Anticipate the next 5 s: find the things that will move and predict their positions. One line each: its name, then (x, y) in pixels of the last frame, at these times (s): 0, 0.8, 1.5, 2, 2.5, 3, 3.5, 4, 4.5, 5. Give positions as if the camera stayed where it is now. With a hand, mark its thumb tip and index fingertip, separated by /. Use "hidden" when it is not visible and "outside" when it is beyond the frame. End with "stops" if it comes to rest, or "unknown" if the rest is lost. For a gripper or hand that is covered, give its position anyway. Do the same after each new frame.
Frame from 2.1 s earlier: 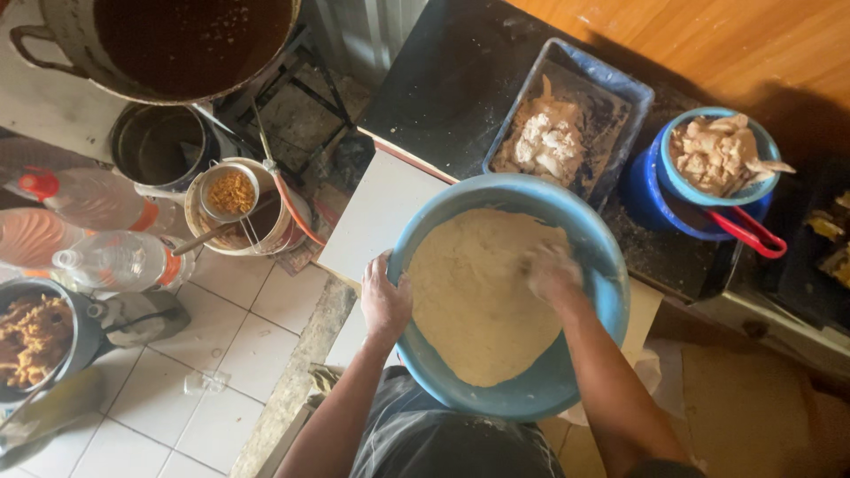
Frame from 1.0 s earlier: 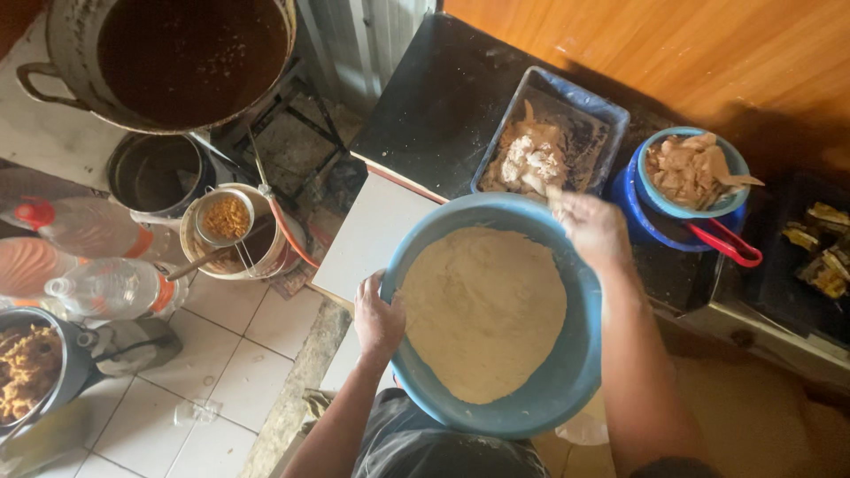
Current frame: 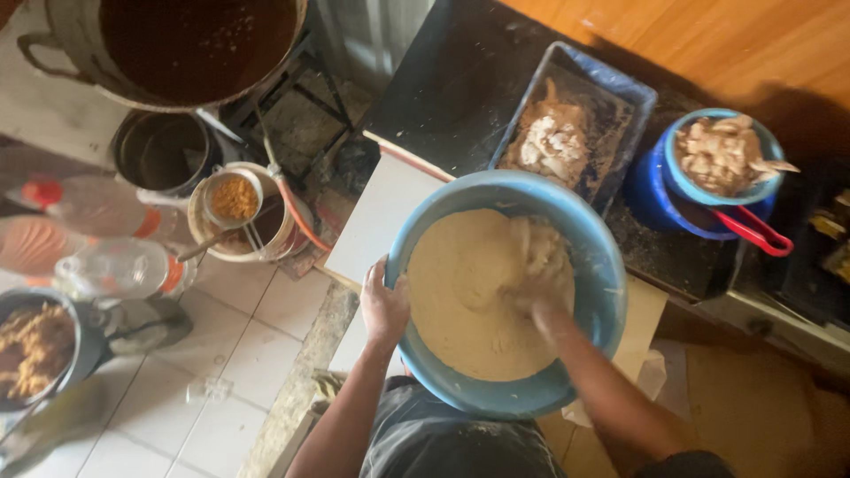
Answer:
right hand: (501, 295)/(502, 283) (494, 273)/(513, 252) (521, 278)/(514, 266) (502, 268)/(510, 241) (550, 251)/(555, 249) (455, 303)/(464, 292) (457, 337)/(467, 337) (470, 256)/(485, 257) (491, 310)/(494, 296) (571, 267)/(574, 259)

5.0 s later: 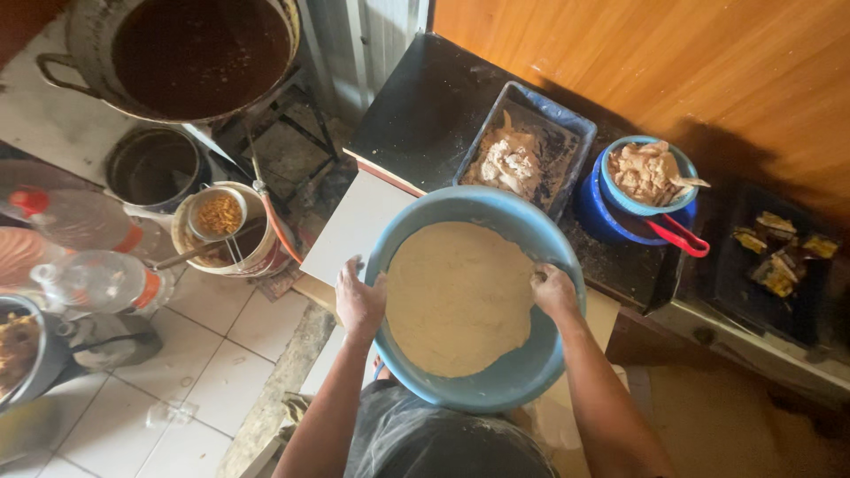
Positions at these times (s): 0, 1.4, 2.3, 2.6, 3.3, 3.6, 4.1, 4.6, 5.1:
large light blue basin of flour: (474, 297) (517, 324) stops
left hand: (381, 275)/(358, 259) (425, 325)/(391, 303) (523, 266)/(497, 253) (603, 329)/(587, 285) (556, 278)/(554, 242) (570, 278)/(541, 249) (546, 231)/(576, 229) (541, 240)/(559, 241) (555, 276)/(527, 244)
right hand: (532, 271)/(535, 265) (417, 293)/(401, 290) (653, 254)/(592, 223) (549, 264)/(504, 272) (552, 224)/(503, 219) (617, 196)/(561, 172) (665, 198)/(597, 175) (621, 197)/(560, 181) (541, 243)/(530, 227)

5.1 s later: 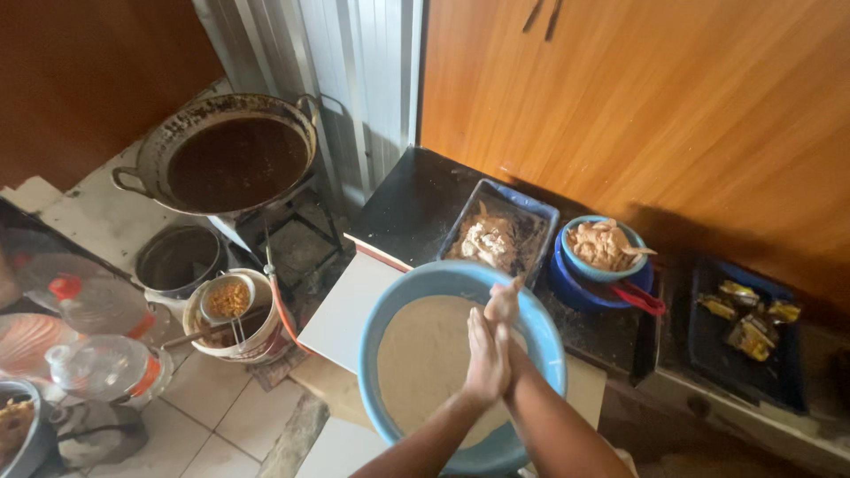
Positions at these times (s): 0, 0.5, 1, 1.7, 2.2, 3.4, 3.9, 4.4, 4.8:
left hand: (503, 332)/(484, 309) (503, 387)/(499, 354) (514, 395)/(514, 371) (510, 397)/(514, 361) (481, 389)/(478, 358) (477, 378)/(484, 349) (504, 369)/(506, 359) (502, 381)/(511, 364) (489, 383)/(501, 357)
right hand: (496, 309)/(493, 299) (446, 347)/(455, 342) (471, 372)/(477, 366) (470, 382)/(473, 377) (483, 382)/(486, 367) (467, 383)/(468, 356) (438, 372)/(440, 361) (456, 365)/(444, 355) (445, 400)/(433, 395)

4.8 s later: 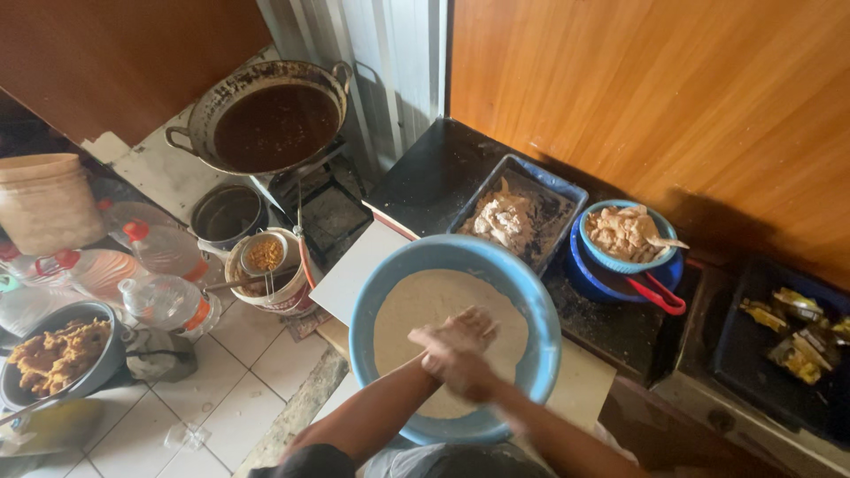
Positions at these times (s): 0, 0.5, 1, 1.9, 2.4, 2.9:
left hand: (479, 350)/(495, 327) (473, 363)/(486, 344) (383, 321)/(358, 295) (365, 327)/(356, 321) (370, 330)/(360, 322) (372, 330)/(359, 322)
right hand: (430, 361)/(421, 355) (466, 328)/(463, 310) (500, 331)/(509, 284) (451, 354)/(444, 340) (475, 371)/(477, 368) (482, 322)/(480, 323)

